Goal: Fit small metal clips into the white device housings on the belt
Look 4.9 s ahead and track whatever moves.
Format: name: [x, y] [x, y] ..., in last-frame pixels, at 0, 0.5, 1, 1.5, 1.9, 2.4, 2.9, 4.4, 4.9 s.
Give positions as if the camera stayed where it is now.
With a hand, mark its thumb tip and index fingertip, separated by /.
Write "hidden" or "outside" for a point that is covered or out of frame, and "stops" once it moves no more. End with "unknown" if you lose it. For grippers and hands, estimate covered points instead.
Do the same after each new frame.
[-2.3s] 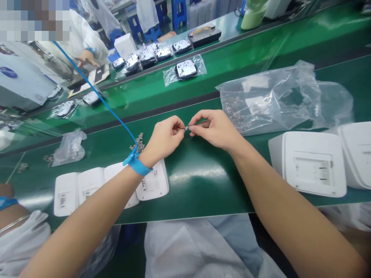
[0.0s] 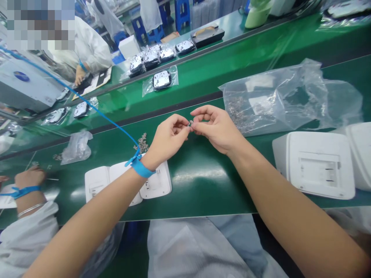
small metal clip: [190, 124] [188, 124] [189, 124] [185, 126] [184, 126] [183, 126] [182, 127] [192, 132] [180, 140]
left hand: [190, 128]/[189, 126] [187, 128]/[183, 125] [186, 131]/[186, 130] [185, 129]/[184, 127] [182, 125]/[179, 126] [181, 126]/[178, 126] [181, 125]/[176, 126] [193, 156]/[193, 158] [180, 142]/[177, 145]
right hand: [191, 127]/[193, 115] [189, 128]/[191, 116] [189, 127]/[191, 117] [186, 126]/[193, 115] [187, 125]/[195, 111] [197, 134]/[191, 130] [183, 130]/[186, 124] [192, 132]/[196, 128] [182, 137]/[186, 129]

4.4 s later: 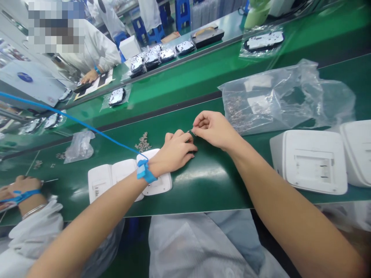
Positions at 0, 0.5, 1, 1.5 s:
small metal clip: [192, 130] [180, 138] [171, 144] [176, 152]
left hand: [193, 154]/[193, 156] [180, 140]/[177, 143] [171, 143]/[168, 146] [176, 149]/[177, 152]
right hand: [192, 131]/[195, 127] [182, 135]/[186, 128] [180, 140]/[178, 147] [180, 150]/[181, 152]

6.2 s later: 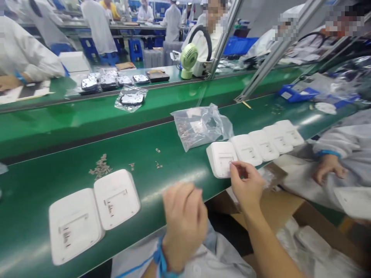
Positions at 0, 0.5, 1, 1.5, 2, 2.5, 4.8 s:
white device housing: [222, 158] [207, 166] [199, 171] [199, 172] [198, 172] [199, 172] [203, 170]
small metal clip: [231, 162] [218, 166] [209, 167] [208, 168] [207, 169] [209, 168] hidden
right hand: [231, 165]/[230, 164] [224, 166]/[221, 165] [214, 171]/[208, 171] [214, 169]/[211, 170] [213, 171]/[213, 165] [212, 170]/[209, 164] [218, 185]/[214, 185]

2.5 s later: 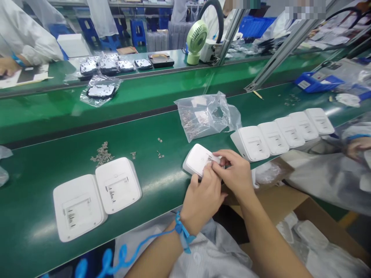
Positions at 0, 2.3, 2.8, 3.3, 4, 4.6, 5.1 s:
white device housing: [201, 163] [205, 160] [173, 187] stops
right hand: [215, 161]/[212, 155] [221, 176]/[216, 176] [189, 181]/[184, 182] [185, 186]/[177, 183] [186, 184]/[180, 184] [184, 190]/[178, 190] [186, 182]/[182, 177]

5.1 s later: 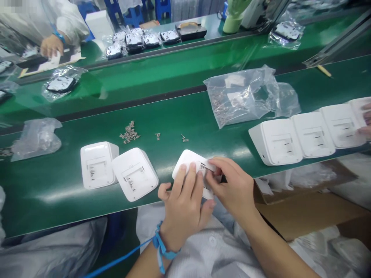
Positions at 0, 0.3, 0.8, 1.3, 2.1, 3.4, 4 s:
white device housing: [194, 171] [177, 179] [161, 180] [142, 170] stops
white device housing: [277, 141] [277, 141] [277, 141] [277, 141] [277, 141] [235, 159] [235, 156]
small metal clip: hidden hidden hidden [174, 135] [181, 141] [241, 153] [241, 152]
left hand: [212, 200]/[203, 173] [201, 200]/[191, 172] [171, 195]/[167, 172] [148, 178]/[149, 165] [199, 174]/[197, 169] [252, 185]/[238, 167] [255, 177]/[244, 156]
right hand: [212, 168]/[209, 163] [201, 170]/[200, 169] [158, 134]/[155, 138] [177, 131]/[172, 134] [186, 140]/[185, 144] [249, 158]/[244, 156] [249, 159]/[246, 156]

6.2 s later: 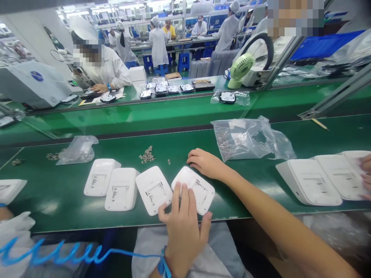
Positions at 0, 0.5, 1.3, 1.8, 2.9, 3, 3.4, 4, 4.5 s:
white device housing: [310, 181] [310, 181] [310, 181] [310, 181] [252, 197] [251, 196] [249, 195] stops
small metal clip: hidden [168, 161] [184, 157] [207, 156] [266, 190] [264, 190] [259, 188] stops
left hand: [205, 208]/[194, 190] [205, 211]/[194, 192] [204, 213]/[195, 194] [208, 206]/[198, 189] [272, 227]/[257, 197] [273, 226]/[257, 197] [277, 223]/[260, 194] [282, 221]/[261, 191] [280, 224]/[260, 194]
right hand: [193, 163]/[189, 166] [169, 160]/[170, 162] [190, 163]/[184, 164] [208, 155]/[208, 156] [274, 192]/[267, 192] [271, 192]/[264, 192] [265, 193]/[260, 193] [268, 192]/[268, 191] [266, 195]/[259, 190]

